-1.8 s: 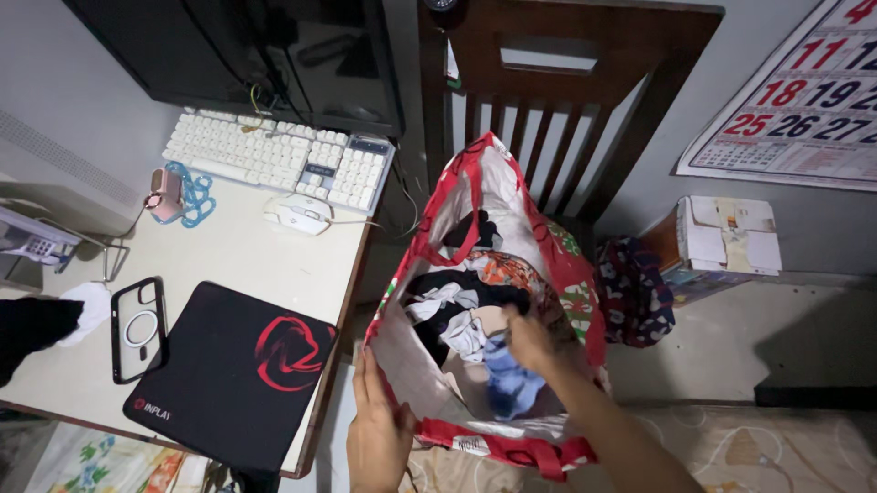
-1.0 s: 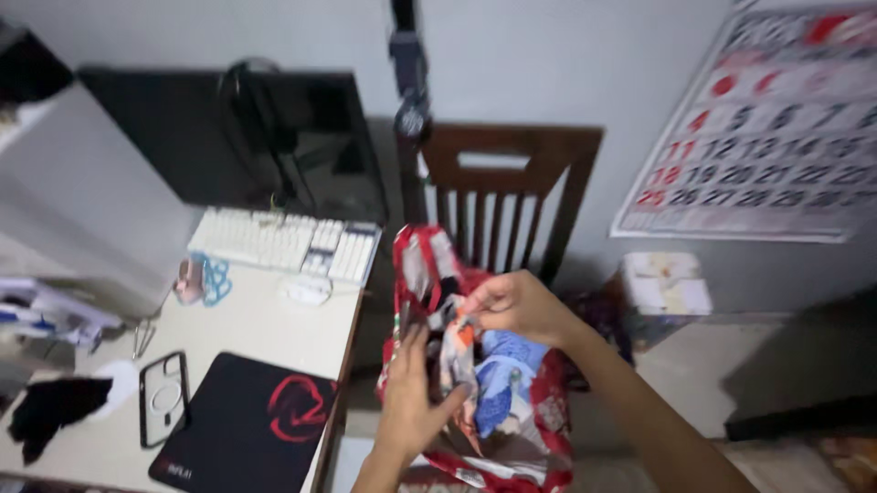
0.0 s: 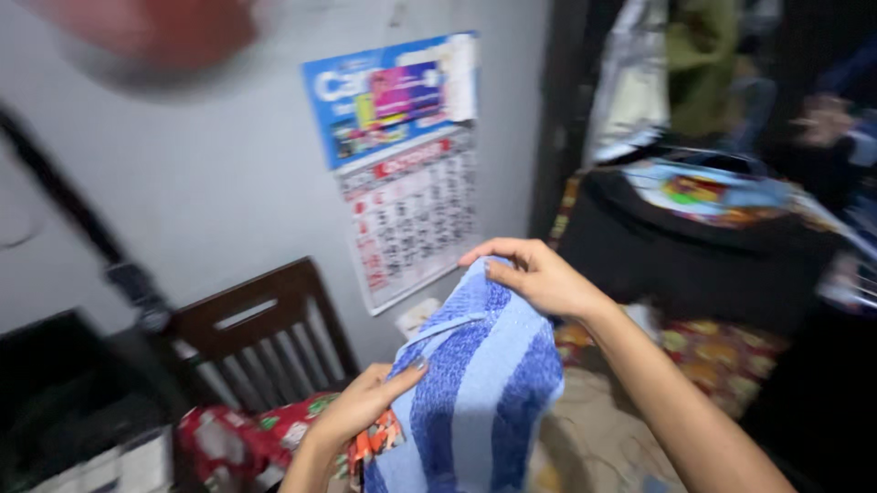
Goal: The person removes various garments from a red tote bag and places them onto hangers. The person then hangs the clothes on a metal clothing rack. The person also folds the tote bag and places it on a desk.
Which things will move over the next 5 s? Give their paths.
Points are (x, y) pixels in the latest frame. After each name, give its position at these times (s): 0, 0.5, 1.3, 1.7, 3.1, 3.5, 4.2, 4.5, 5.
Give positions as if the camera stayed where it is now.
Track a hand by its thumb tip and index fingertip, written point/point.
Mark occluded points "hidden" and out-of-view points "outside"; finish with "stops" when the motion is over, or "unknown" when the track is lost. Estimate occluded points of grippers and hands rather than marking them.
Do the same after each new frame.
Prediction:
blue striped towel: (473, 390) (616, 379) (826, 373) (799, 361) (727, 336) (735, 333) (745, 350) (738, 353) (749, 366)
orange and gray patterned garment: (373, 441) (527, 390) (775, 346) (756, 350) (685, 333) (690, 327) (697, 342) (690, 345) (698, 348)
light blue plastic hanger: hidden (865, 266) (874, 233) outside outside outside outside stops
black shorts on a hanger: (692, 260) (692, 260) (692, 260) (692, 260) (673, 231) (687, 227) (687, 237) (687, 237) (696, 232)
left hand: (423, 370)/(434, 388) (582, 303)/(616, 315) (824, 274)/(816, 311) (809, 279)/(777, 310) (713, 276)/(691, 295) (715, 275)/(698, 291) (730, 283)/(708, 300) (726, 285)/(698, 302) (735, 279)/(712, 296)
right hand: (484, 270)/(465, 267) (722, 294)/(720, 282) (830, 298)/(812, 285) (811, 296)/(793, 282) outside outside (823, 229)/(819, 211) (830, 214)/(835, 210) outside

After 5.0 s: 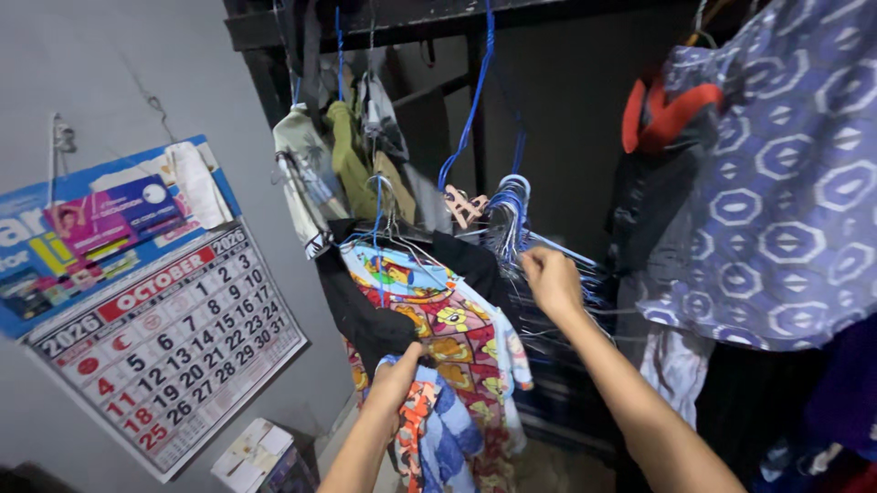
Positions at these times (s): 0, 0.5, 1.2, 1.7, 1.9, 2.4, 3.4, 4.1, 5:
blue striped towel: (449, 431) (452, 420) (443, 424) (444, 425) (448, 426) (443, 424) (523, 409) (526, 372) (511, 466)
orange and gray patterned garment: (414, 425) (415, 417) (408, 420) (410, 423) (412, 424) (411, 424) (498, 415) (500, 379) (472, 466)
white wire hanger: hidden hidden hidden hidden hidden (534, 307) (548, 335) (502, 317) (461, 382)
black shorts on a hanger: (367, 318) (367, 319) (365, 323) (367, 325) (368, 326) (368, 324) (388, 338) stops
left hand: (421, 347)/(423, 362) (421, 349)/(419, 364) (414, 352)/(410, 368) (413, 352)/(406, 370) (416, 354)/(408, 373) (416, 354)/(413, 370) (524, 344)/(518, 364) (501, 309)/(504, 325) (484, 387)/(480, 396)
right hand: (524, 258)/(527, 262) (507, 228)/(513, 237) (505, 206)/(511, 203) (511, 240)/(528, 237) (513, 230)/(520, 240) (510, 242)/(518, 252) (536, 269)/(533, 279) (540, 205)/(540, 197) (487, 408)/(474, 375)

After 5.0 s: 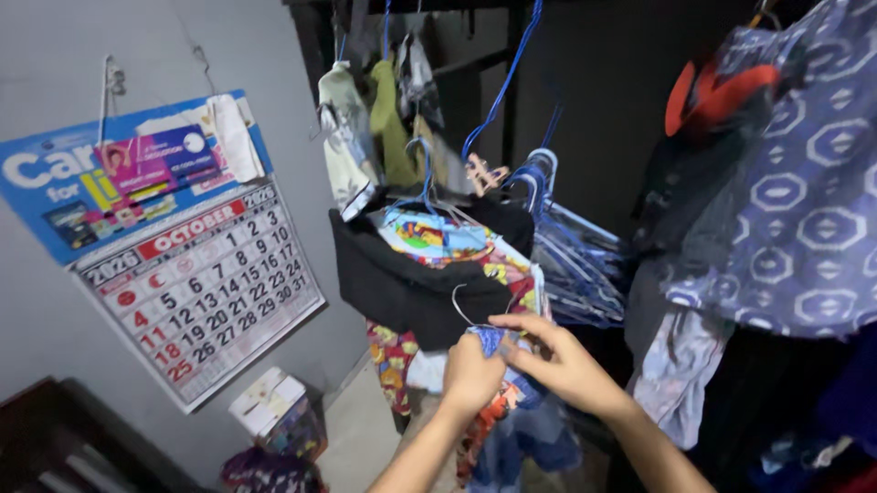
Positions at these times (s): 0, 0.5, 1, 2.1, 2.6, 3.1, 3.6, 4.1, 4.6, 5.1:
blue striped towel: (528, 418) outside outside outside outside outside (305, 479) outside outside outside
orange and gray patterned garment: (491, 415) outside outside outside outside outside outside outside outside outside
white wire hanger: (486, 336) (459, 396) (427, 397) (373, 451) (359, 439) (341, 386) (347, 350) (329, 396) (303, 381) (332, 379)
left hand: (507, 343)/(502, 353) (357, 445)/(366, 445) (309, 439)/(346, 453) (302, 489)/(304, 487) (230, 477)/(257, 488) outside (270, 488)/outside (325, 458)/(334, 472) (347, 478)/(362, 465) (267, 449)/(276, 432)
right hand: (512, 358)/(500, 329) (452, 388)/(444, 396) (408, 410)/(398, 419) (383, 429)/(366, 443) (375, 400)/(360, 419) (358, 341)/(348, 359) (364, 314)/(352, 326) (346, 361)/(333, 376) (319, 355)/(304, 368) (334, 353)/(325, 370)

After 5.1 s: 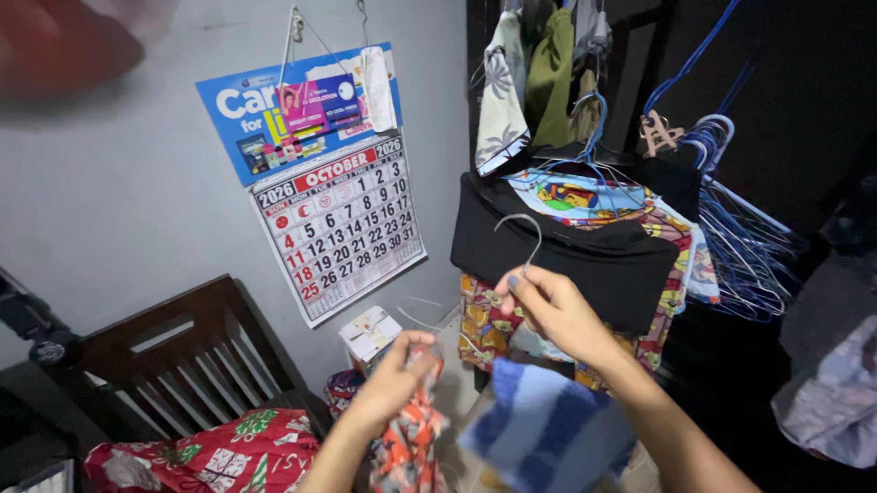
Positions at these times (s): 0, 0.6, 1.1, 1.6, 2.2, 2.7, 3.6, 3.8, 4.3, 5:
blue striped towel: (548, 427) (542, 442) (526, 456) (566, 443) (580, 445) (569, 452) (602, 440) (609, 441) (688, 429) outside
orange and gray patterned garment: (408, 438) (415, 379) (428, 389) (457, 413) (465, 419) (459, 412) (429, 405) (460, 400) (542, 376) (761, 267)
white wire hanger: (510, 304) (491, 317) (494, 327) (524, 317) (529, 317) (519, 339) (561, 322) (568, 325) (687, 301) outside
left hand: (435, 355)/(438, 344) (374, 335)/(361, 316) (483, 423)/(475, 367) (436, 383)/(427, 358) (433, 386)/(463, 400) (428, 363)/(459, 374) (405, 357)/(412, 357) (444, 359)/(455, 345) (504, 316)/(484, 283) outside
right hand: (516, 281)/(501, 295) (497, 300)/(484, 314) (508, 306)/(494, 324) (543, 294)/(530, 312) (556, 288)/(544, 306) (537, 315)/(525, 336) (585, 293)/(565, 314) (590, 296)/(573, 320) (700, 279)/(671, 299) outside

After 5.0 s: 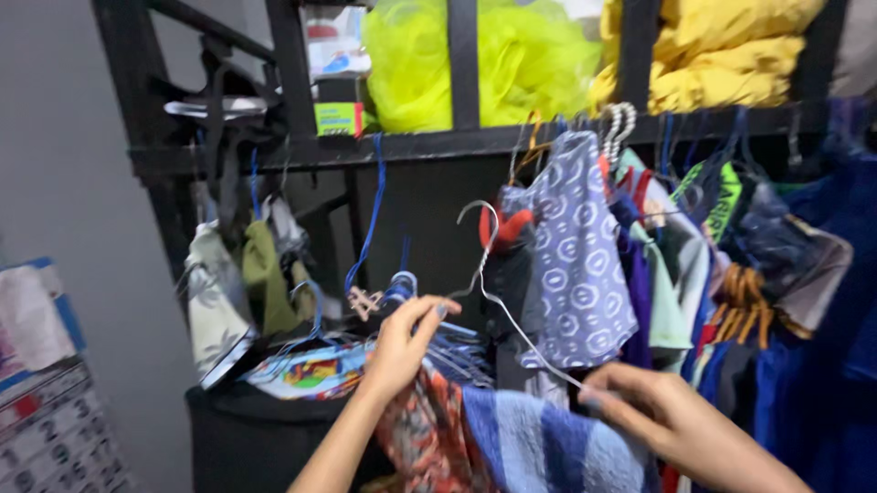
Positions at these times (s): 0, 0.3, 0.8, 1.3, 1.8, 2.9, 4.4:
blue striped towel: (555, 445) (547, 366) (517, 304) (476, 323) hidden hidden hidden
orange and gray patterned garment: (425, 431) (465, 350) (479, 270) (443, 296) hidden hidden hidden
white wire hanger: (486, 301) (515, 213) (504, 200) (474, 220) hidden hidden hidden
left hand: (442, 310)/(453, 308) (476, 251)/(450, 219) (428, 303)/(414, 275) (171, 430)/(150, 401) outside unknown
right hand: (590, 400)/(580, 395) (577, 261)/(585, 277) (510, 212)/(520, 211) (289, 362)/(299, 335) outside outside outside

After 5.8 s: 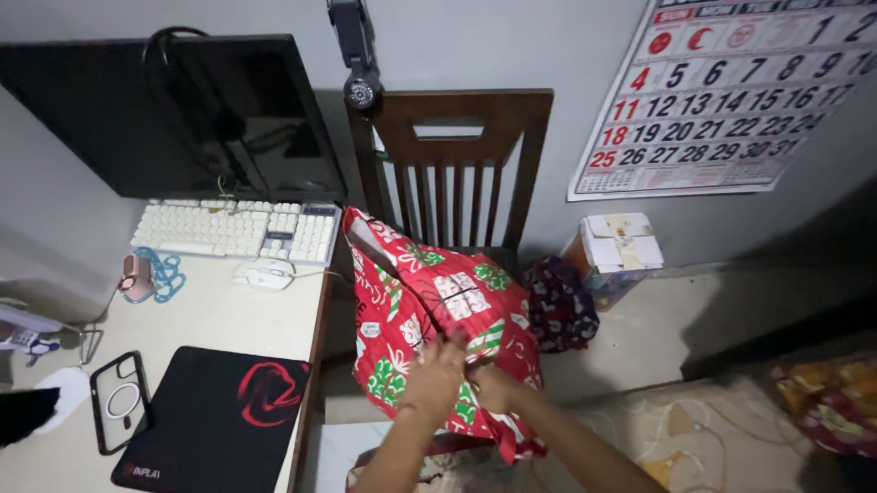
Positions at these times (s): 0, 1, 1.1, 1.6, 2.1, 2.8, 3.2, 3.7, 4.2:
red Christmas-print tote bag: (445, 336) (452, 322) (452, 323) (388, 371) hidden (112, 378) outside outside outside
left hand: (446, 382)/(462, 343) (400, 394)/(340, 340) (393, 421)/(331, 359) (274, 408)/(225, 368) outside/(136, 490) outside outside outside unknown
right hand: (474, 391)/(463, 384) (496, 291)/(472, 259) (493, 255)/(470, 218) (384, 128)/(346, 108) unknown

